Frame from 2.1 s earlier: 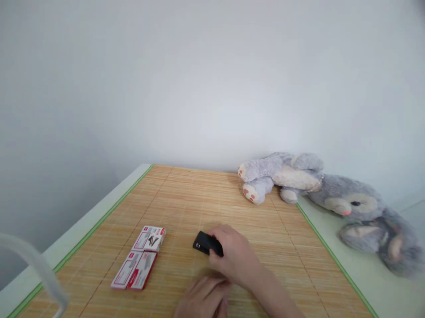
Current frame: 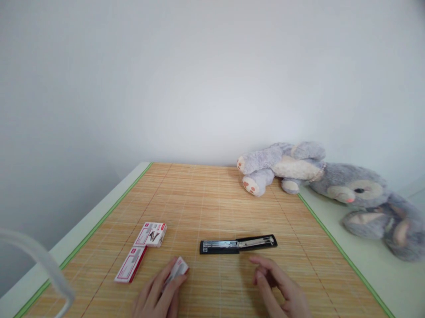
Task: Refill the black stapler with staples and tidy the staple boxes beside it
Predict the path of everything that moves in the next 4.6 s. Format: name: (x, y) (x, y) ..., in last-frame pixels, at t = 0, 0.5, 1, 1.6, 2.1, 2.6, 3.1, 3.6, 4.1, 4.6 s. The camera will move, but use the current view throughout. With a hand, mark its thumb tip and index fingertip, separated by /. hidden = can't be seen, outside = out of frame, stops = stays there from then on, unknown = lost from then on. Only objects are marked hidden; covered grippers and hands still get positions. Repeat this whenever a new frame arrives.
red and white staple box with staple picture: (177, 271) (230, 281) (229, 282) (215, 284) (222, 283) (229, 281) (233, 282) stops
left hand: (175, 292)/(184, 275) (221, 292)/(232, 270) (208, 296)/(214, 277) (207, 294)/(212, 275) (206, 294)/(213, 275) (207, 292)/(212, 272) (222, 295)/(227, 273) (204, 253)/(201, 235) (209, 261)/(213, 247) (210, 262)/(213, 248)
right hand: (260, 273)/(251, 262) (246, 277)/(242, 293) (245, 295)/(234, 275) (223, 287)/(219, 293) (235, 276)/(232, 280) (250, 286)/(250, 289) (246, 297)/(238, 284) (232, 284)/(225, 281) (225, 254)/(222, 253) (232, 259)/(231, 257)

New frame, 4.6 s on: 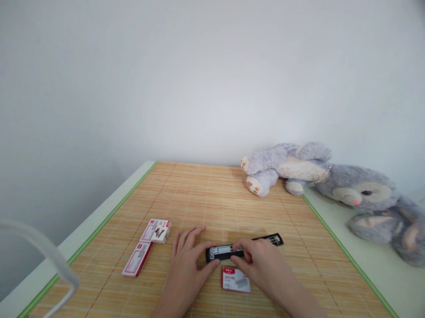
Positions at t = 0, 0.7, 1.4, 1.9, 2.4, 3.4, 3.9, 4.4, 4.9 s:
black stapler: (243, 247) (246, 248) (228, 252) (226, 255) (244, 245) (243, 251) (237, 252) stops
red and white staple box with staple picture: (236, 279) (236, 279) (236, 279) (236, 279) (236, 279) (224, 263) stops
staple box with pink-bordered label: (149, 231) (149, 231) (149, 231) (149, 231) (149, 231) (149, 231) (149, 231) (148, 231) (164, 225)
left hand: (213, 259)/(216, 246) (216, 260)/(219, 247) (221, 266)/(222, 254) (219, 264)/(221, 250) (217, 259)/(219, 240) (226, 285)/(226, 248) (232, 290)/(228, 240) (152, 229)/(144, 222) (171, 227)/(163, 217)
right hand: (235, 257)/(234, 255) (285, 236)/(279, 224) (219, 254)/(233, 257) (222, 264)/(220, 253) (249, 253)/(245, 245) (245, 260)/(240, 248) (239, 260)/(235, 244) (244, 256)/(241, 239) (244, 258)/(241, 240)

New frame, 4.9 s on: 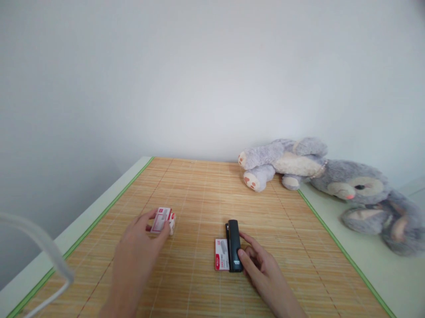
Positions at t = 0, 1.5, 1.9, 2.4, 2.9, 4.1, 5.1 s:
black stapler: (234, 246) (234, 246) (234, 246) (234, 246) (234, 246) (234, 245) (289, 233)
staple box with pink-bordered label: (161, 220) (224, 254) (224, 254) (224, 254) hidden hidden hidden
staple box with pink-bordered label: hidden (134, 253) (170, 257) (215, 251) (223, 253) (223, 251) (281, 238)
left hand: (168, 222)/(161, 212) (146, 250)/(135, 244) (178, 258)/(169, 247) (221, 253)/(212, 241) (219, 248)/(216, 243) (220, 252)/(222, 249) (283, 247)/(285, 241)
right hand: (241, 251)/(238, 234) (240, 252)/(237, 238) (240, 254)/(237, 238) (239, 252)/(236, 237) (237, 274)/(233, 247) (233, 271)/(229, 260) (286, 253)/(288, 253)

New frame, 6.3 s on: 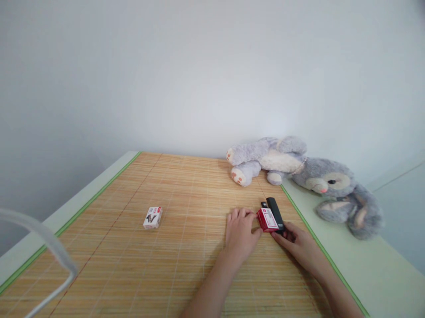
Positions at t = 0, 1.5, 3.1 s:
small white box with stapler picture: (153, 218) (251, 202) (260, 204)
left hand: (263, 231)/(262, 219) (252, 196)/(249, 196) (282, 236)/(258, 205)

